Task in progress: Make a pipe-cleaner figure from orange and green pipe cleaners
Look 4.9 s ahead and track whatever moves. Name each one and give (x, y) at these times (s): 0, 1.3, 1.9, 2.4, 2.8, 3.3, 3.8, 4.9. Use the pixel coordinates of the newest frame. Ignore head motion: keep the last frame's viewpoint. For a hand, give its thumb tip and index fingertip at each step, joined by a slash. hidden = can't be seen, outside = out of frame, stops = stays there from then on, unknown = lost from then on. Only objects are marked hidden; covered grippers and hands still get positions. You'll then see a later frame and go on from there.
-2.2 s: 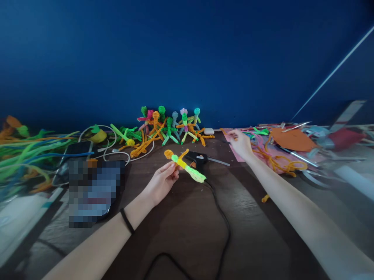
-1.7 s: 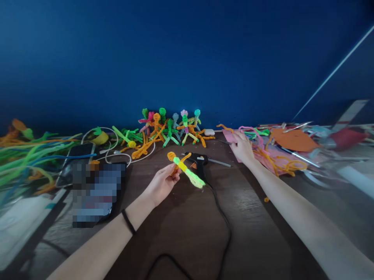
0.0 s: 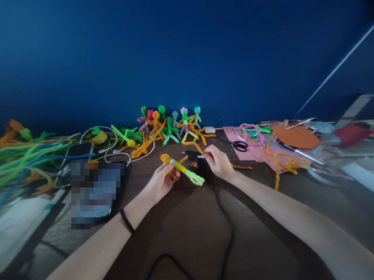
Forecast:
orange, yellow and green pipe-cleaner figure: (182, 168) (183, 169) (190, 172) (193, 174) (194, 177) (196, 177) (197, 178) (199, 187)
long orange pipe cleaner: (207, 157) (208, 167) (224, 164) (226, 163) (227, 164) (229, 166) (228, 165) (218, 155)
left hand: (176, 163)/(174, 166) (179, 163)/(179, 163) (190, 168)/(187, 166) (191, 167)/(190, 168) (192, 169)/(190, 170) (195, 170)/(193, 171) (194, 172)/(193, 173) (197, 181)/(198, 179)
right hand: (206, 155)/(204, 157) (201, 170)/(201, 172) (196, 174)/(194, 175) (198, 176)/(196, 176) (199, 177)/(197, 179) (201, 174)/(197, 172) (201, 174)/(200, 175) (200, 171)/(194, 170)

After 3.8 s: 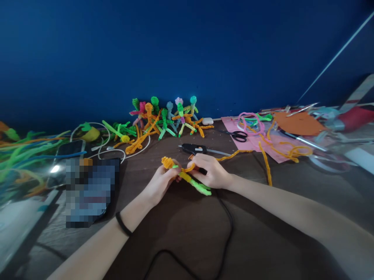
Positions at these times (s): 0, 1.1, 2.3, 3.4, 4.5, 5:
orange, yellow and green pipe-cleaner figure: (185, 177) (187, 186) (181, 179) (186, 195) (176, 177) (183, 207)
long orange pipe cleaner: (221, 159) (209, 147) (219, 151) (217, 150) (183, 171) (233, 158)
left hand: (181, 169)/(181, 170) (186, 180)/(188, 177) (178, 172)/(176, 170) (190, 188)/(190, 190) (176, 167)/(174, 169) (188, 200)/(189, 204)
right hand: (190, 171)/(189, 173) (188, 168)/(182, 167) (189, 173)/(188, 175) (190, 173)/(188, 175) (187, 175)/(189, 177) (189, 181)/(189, 182)

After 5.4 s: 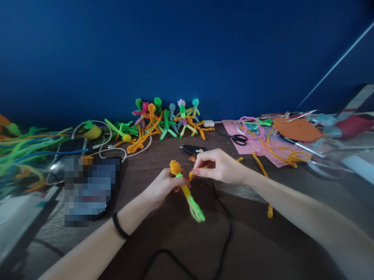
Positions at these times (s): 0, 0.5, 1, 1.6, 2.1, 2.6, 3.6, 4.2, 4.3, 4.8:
orange, yellow and green pipe-cleaner figure: (185, 190) (185, 185) (187, 208) (181, 184) (181, 179) (180, 181) (178, 177) (184, 199) (184, 197) (178, 177)
long orange pipe cleaner: (206, 166) (235, 159) (217, 152) (235, 150) (189, 170) (190, 172) (191, 166) (195, 181) (194, 181) (190, 163)
left hand: (188, 182)/(189, 183) (186, 174)/(183, 175) (194, 200)/(194, 201) (183, 175)/(182, 176) (182, 169)/(178, 169) (184, 170)/(181, 174) (181, 166)/(179, 169) (194, 191)/(192, 195) (193, 187)/(192, 192) (182, 167)/(181, 169)
right hand: (193, 175)/(197, 176) (196, 180)/(199, 181) (196, 185)/(194, 187) (196, 172)/(194, 173) (196, 179)/(194, 179) (195, 180)/(192, 174) (194, 168)/(196, 170) (193, 177)/(194, 178) (193, 175)/(194, 177) (194, 165)/(193, 168)

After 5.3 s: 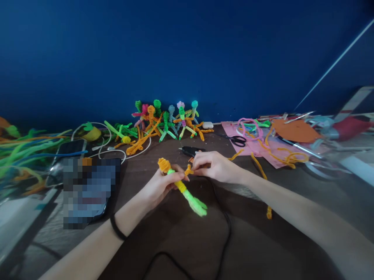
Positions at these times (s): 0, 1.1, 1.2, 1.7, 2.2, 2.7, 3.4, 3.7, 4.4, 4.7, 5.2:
orange, yellow and green pipe-cleaner figure: (181, 186) (181, 176) (181, 177) (179, 183) (179, 199) (176, 189) (184, 197) (181, 198) (175, 182) (179, 187) (183, 201)
long orange pipe cleaner: (192, 170) (225, 186) (226, 187) (189, 170) (192, 180) (186, 169) (196, 182) (193, 179) (184, 167) (187, 169) (194, 184)
left hand: (185, 176)/(182, 177) (176, 162)/(182, 164) (180, 165)/(182, 165) (183, 169)/(183, 173) (193, 185)/(191, 192) (181, 171)/(182, 176) (194, 184)/(194, 191) (193, 184)/(192, 191) (179, 164)/(179, 170) (183, 170)/(185, 177) (195, 190)/(195, 194)
right hand: (192, 174)/(193, 175) (195, 170)/(185, 164) (195, 170)/(185, 165) (191, 174)/(190, 177) (193, 175)/(190, 178) (190, 174)/(190, 176) (196, 181)/(195, 182) (192, 171)/(192, 176) (189, 171)/(186, 173) (191, 174)/(191, 173) (192, 179)/(193, 181)

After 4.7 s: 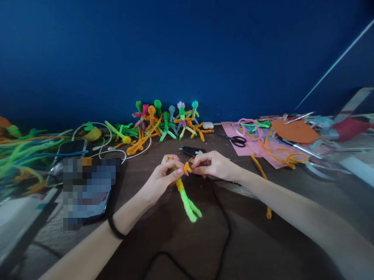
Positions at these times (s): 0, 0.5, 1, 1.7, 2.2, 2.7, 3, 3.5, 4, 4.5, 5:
orange, yellow and green pipe-cleaner figure: (180, 186) (183, 200) (179, 185) (182, 199) (185, 191) (180, 179) (182, 190) (183, 196) (181, 184) (183, 200) (181, 181)
long orange pipe cleaner: (188, 168) (195, 183) (188, 172) (193, 185) (191, 176) (186, 167) (190, 172) (189, 183) (187, 170) (193, 184) (184, 169)
left hand: (184, 169)/(186, 176) (196, 188)/(196, 193) (185, 168)/(184, 176) (194, 186)/(191, 193) (187, 180)/(189, 184) unknown
right hand: (192, 173)/(192, 172) (193, 178)/(194, 180) (193, 178)/(194, 179) (194, 180)/(194, 184) (194, 170)/(194, 173) (191, 172)/(188, 172) (192, 173)/(190, 173) (189, 180)/(191, 184) (191, 176)/(190, 178) (192, 177)/(190, 180) (189, 176)/(186, 179)

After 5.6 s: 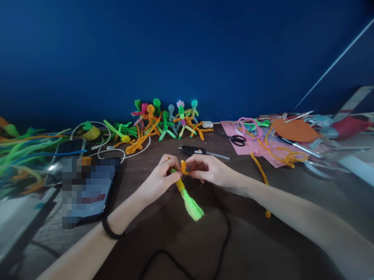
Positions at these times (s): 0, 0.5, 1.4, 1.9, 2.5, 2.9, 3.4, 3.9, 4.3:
orange, yellow and green pipe-cleaner figure: (181, 185) (182, 187) (183, 187) (187, 177) (184, 182) (186, 187) (187, 187) (193, 191) (193, 183)
long orange pipe cleaner: (184, 168) (188, 170) (190, 171) (192, 166) (194, 171) (195, 175) (203, 168) (206, 173) (194, 175)
left hand: (182, 173)/(182, 175) (183, 175)/(184, 179) (183, 175)/(185, 173) (186, 175)/(185, 166) (188, 170)/(191, 169) (192, 178)/(194, 175) (192, 176)/(192, 176) (200, 182)/(200, 180) (195, 171)/(191, 179)
right hand: (190, 176)/(185, 168) (193, 181)/(189, 170) (192, 178)/(190, 174) (193, 172)/(193, 167) (191, 176)/(189, 173) (192, 171)/(194, 172) (193, 176)/(199, 174) (201, 179)/(200, 177) (197, 171)/(196, 175)

